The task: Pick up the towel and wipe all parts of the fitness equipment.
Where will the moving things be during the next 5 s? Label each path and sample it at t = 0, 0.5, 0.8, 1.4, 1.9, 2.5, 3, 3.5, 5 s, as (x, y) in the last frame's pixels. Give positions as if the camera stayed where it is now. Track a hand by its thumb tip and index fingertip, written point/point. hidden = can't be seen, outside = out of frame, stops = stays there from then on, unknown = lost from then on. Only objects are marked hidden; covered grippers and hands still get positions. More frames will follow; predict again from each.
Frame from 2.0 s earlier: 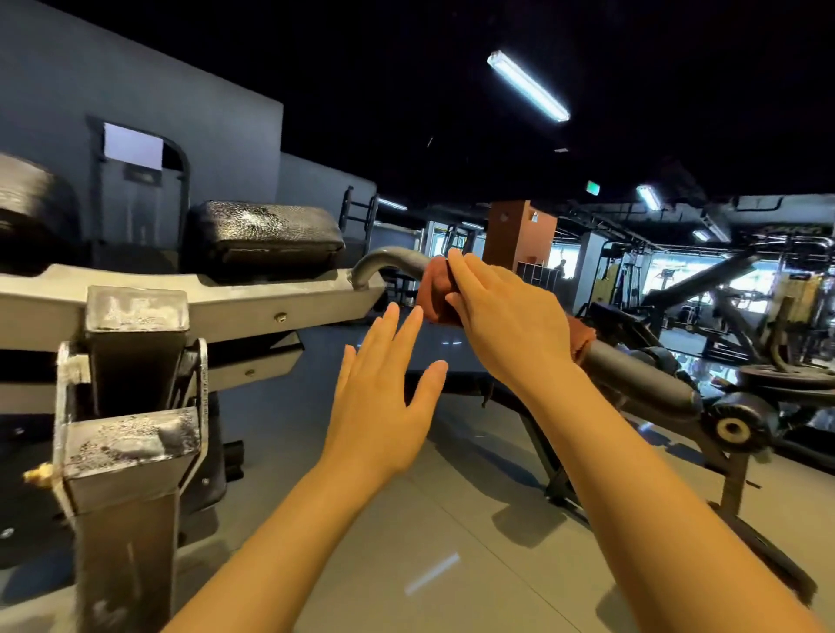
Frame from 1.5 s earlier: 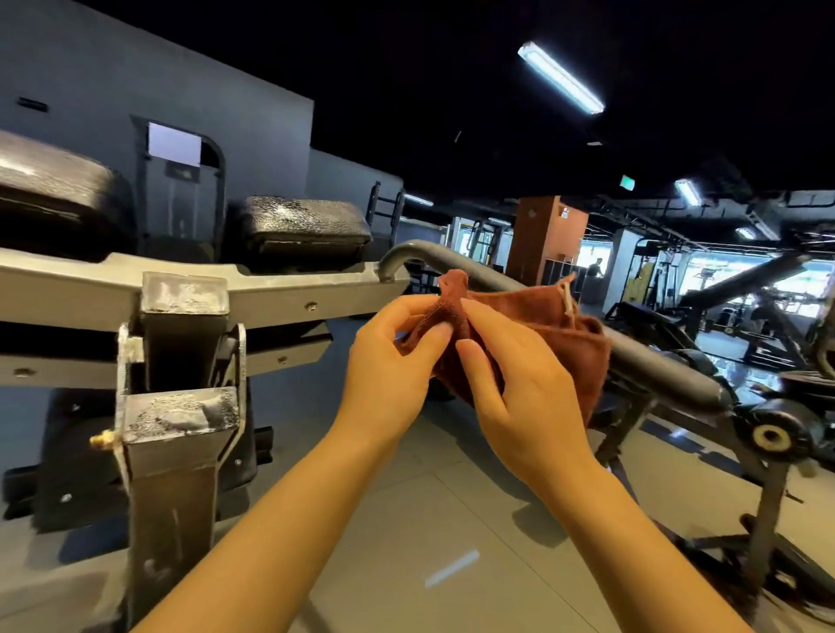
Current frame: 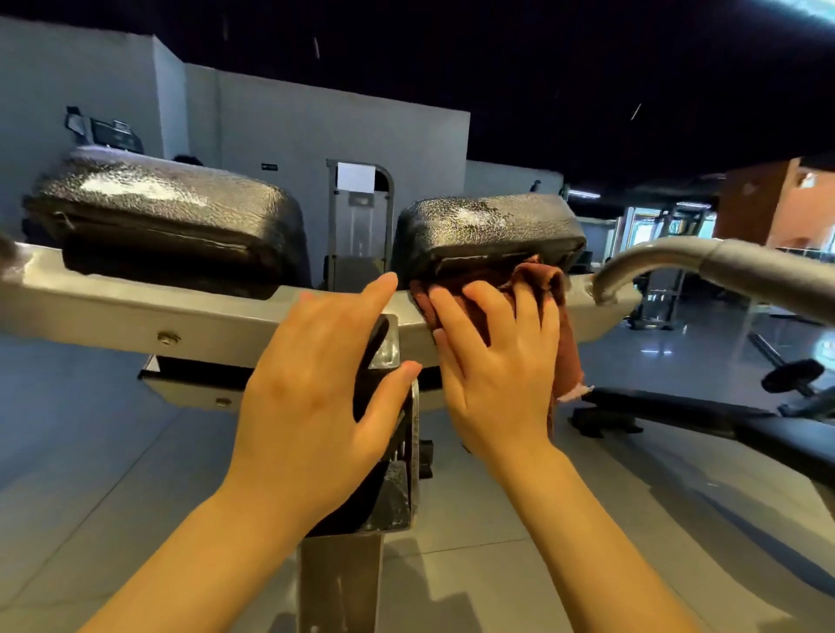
reddish-brown towel: (515, 320) (573, 337) (455, 340) (444, 339) (444, 344) (507, 345) (390, 399) (383, 413) (377, 565)
left hand: (409, 359)/(378, 273) (419, 366)/(385, 278) (402, 382)/(371, 286) (377, 404)/(346, 304) (373, 410)/(332, 310) (309, 394)/(275, 314) (280, 389)/(249, 311) (277, 391)/(247, 321) (233, 433)/(219, 356)
right hand: (448, 320)/(444, 287) (510, 319)/(515, 284) (438, 339)/(437, 292) (423, 343)/(424, 290) (419, 337)/(412, 291) (520, 306)/(502, 264) (386, 390)/(369, 331) (374, 397)/(356, 332) (327, 525)/(344, 455)

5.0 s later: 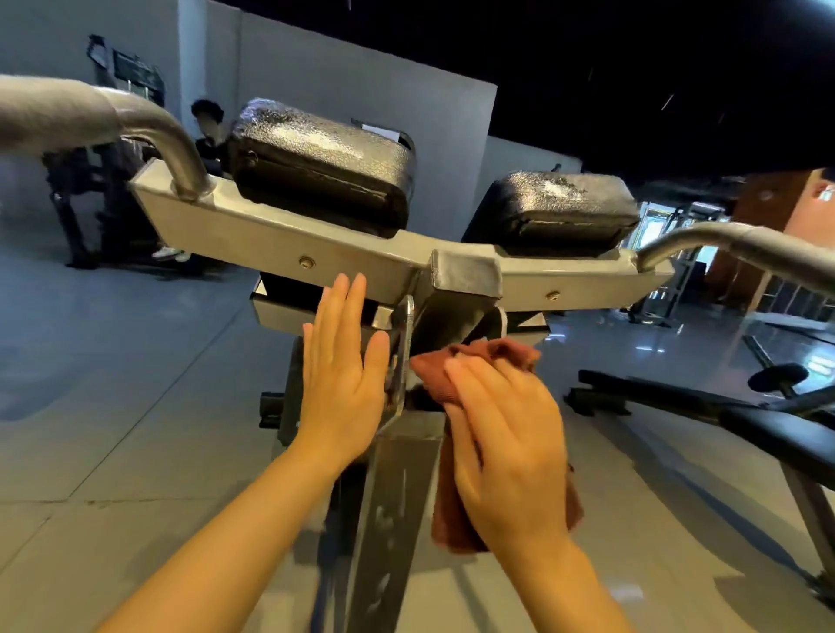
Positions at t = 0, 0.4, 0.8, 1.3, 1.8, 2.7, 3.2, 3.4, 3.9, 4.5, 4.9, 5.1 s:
reddish-brown towel: (485, 424) (452, 453) (445, 438) (506, 478) (412, 542) (450, 564) (462, 416) (454, 410) (447, 405) (459, 413) (576, 319) (595, 219)
left hand: (379, 331)/(367, 275) (414, 352)/(402, 287) (408, 350)/(403, 293) (505, 433)/(494, 400) (451, 429)/(471, 423) (414, 470)/(424, 468) (391, 368)/(394, 328) (403, 383)/(394, 345) (408, 379)/(420, 367) (404, 419)/(412, 362) (460, 297)/(460, 228) (487, 268)/(477, 204)
right hand: (455, 394)/(457, 356) (438, 431)/(439, 394) (437, 416)/(437, 375) (497, 448)/(495, 402) (485, 481)/(470, 472) (470, 504)/(468, 508) (414, 402)/(420, 365) (426, 431)/(433, 381) (436, 420)/(435, 367) (455, 424)/(456, 374) (571, 308)/(569, 262) (603, 174)/(578, 167)

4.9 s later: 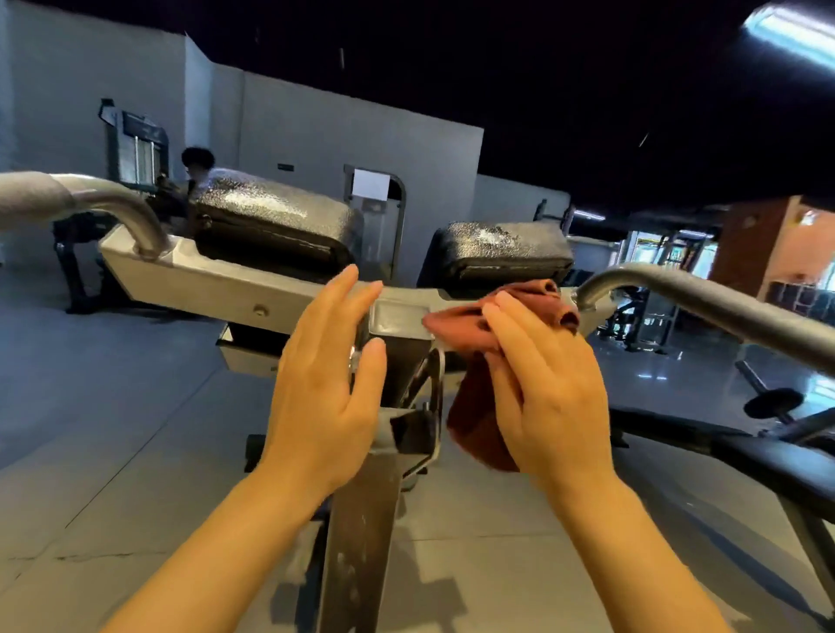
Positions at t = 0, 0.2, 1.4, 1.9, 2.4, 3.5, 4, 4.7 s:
reddish-brown towel: (498, 355) (527, 260) (557, 253) (551, 259) (537, 266) (494, 267) (477, 258) (526, 258)
left hand: (380, 339)/(381, 278) (416, 310)/(407, 252) (419, 309)/(412, 252) (420, 309)/(411, 254) (418, 308)/(409, 256) (421, 311)/(413, 262) (421, 309)/(411, 262) (425, 314)/(418, 265)
right hand: (492, 345)/(492, 302) (527, 220)/(510, 214) (531, 229)/(515, 233) (541, 237)/(536, 224) (530, 237)/(516, 225) (466, 246)/(477, 216) (437, 239)/(437, 226) (495, 226)/(485, 214)

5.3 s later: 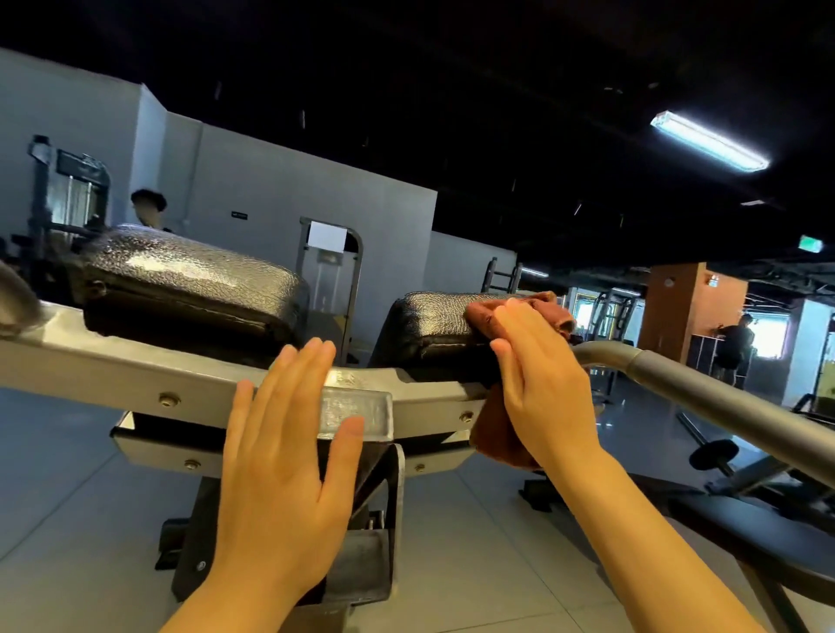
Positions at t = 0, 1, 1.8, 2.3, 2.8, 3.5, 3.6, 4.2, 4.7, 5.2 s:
reddish-brown towel: (511, 365) (415, 389) (418, 385) (516, 411) (488, 428) (345, 525) (297, 558) (86, 570) (122, 291) (133, 295)
left hand: (356, 408)/(335, 336) (345, 405)/(334, 339) (322, 398)/(321, 338) (402, 438)/(391, 371) (395, 431)/(385, 370) (368, 420)/(374, 373) (300, 415)/(325, 377) (94, 377)/(118, 363) (237, 282)/(218, 246) (221, 247)/(207, 252)
right hand: (499, 336)/(494, 308) (408, 401)/(364, 363) (388, 399)/(354, 359) (504, 397)/(500, 364) (488, 401)/(483, 366) (337, 484)/(339, 385) (317, 471)/(309, 380) (194, 438)/(180, 425) (247, 252)/(251, 246) (253, 365)/(281, 313)

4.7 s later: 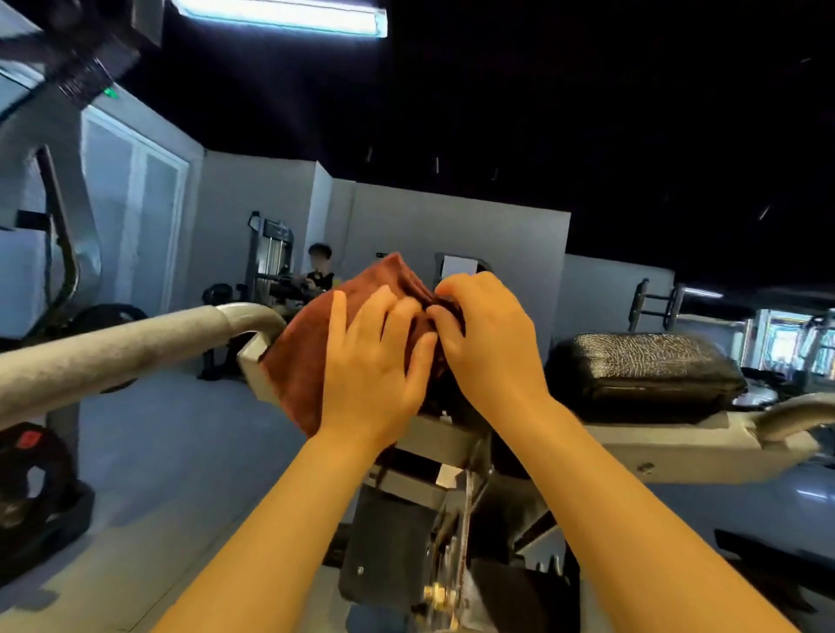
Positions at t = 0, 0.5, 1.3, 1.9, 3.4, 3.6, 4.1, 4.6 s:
reddish-brown towel: (350, 337) (357, 340) (395, 350) (392, 347) (384, 349) (404, 353) (406, 353) (329, 412)
left hand: (428, 328)/(413, 299) (418, 301)/(401, 303) (448, 347)/(435, 310) (425, 354)/(420, 314) (454, 324)/(437, 318) (451, 353)/(441, 319) (461, 346)/(446, 319) (357, 383)/(345, 373)
right hand: (435, 302)/(436, 297) (444, 401)/(462, 354) (472, 435)/(477, 398) (476, 446)/(482, 401) (478, 443)/(480, 407) (480, 446)/(482, 405) stops

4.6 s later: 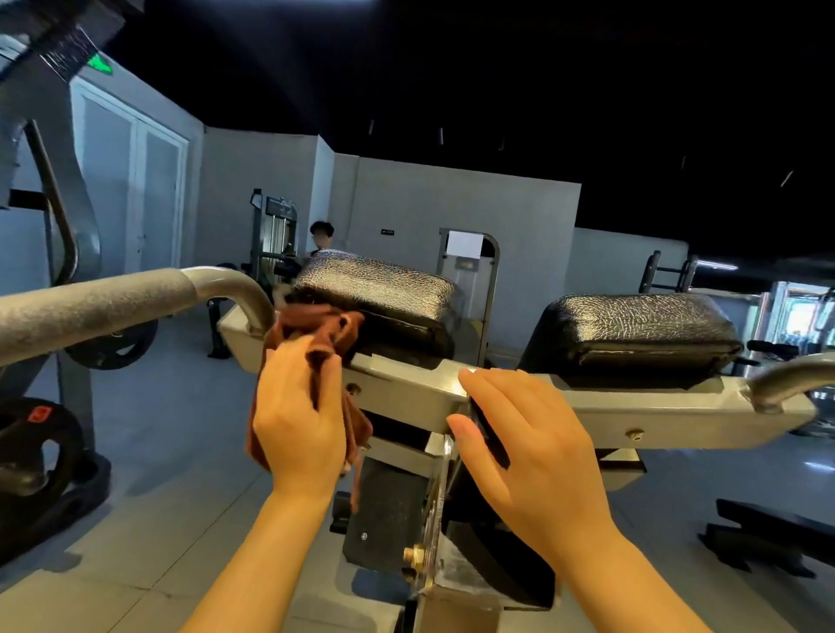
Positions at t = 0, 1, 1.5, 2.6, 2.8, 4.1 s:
reddish-brown towel: (307, 378) (400, 406) (274, 382) (385, 405) (323, 398) (290, 364)
left hand: (333, 349)/(326, 340) (446, 388)/(453, 377) (298, 341)/(304, 340) (421, 378)/(436, 357) (341, 362)/(356, 335) (334, 354)/(315, 308)
right hand: (458, 409)/(462, 372) (460, 420)/(490, 379) (466, 421)/(490, 386) (467, 428)/(486, 385) (468, 428)/(487, 385) (462, 424)/(478, 381)

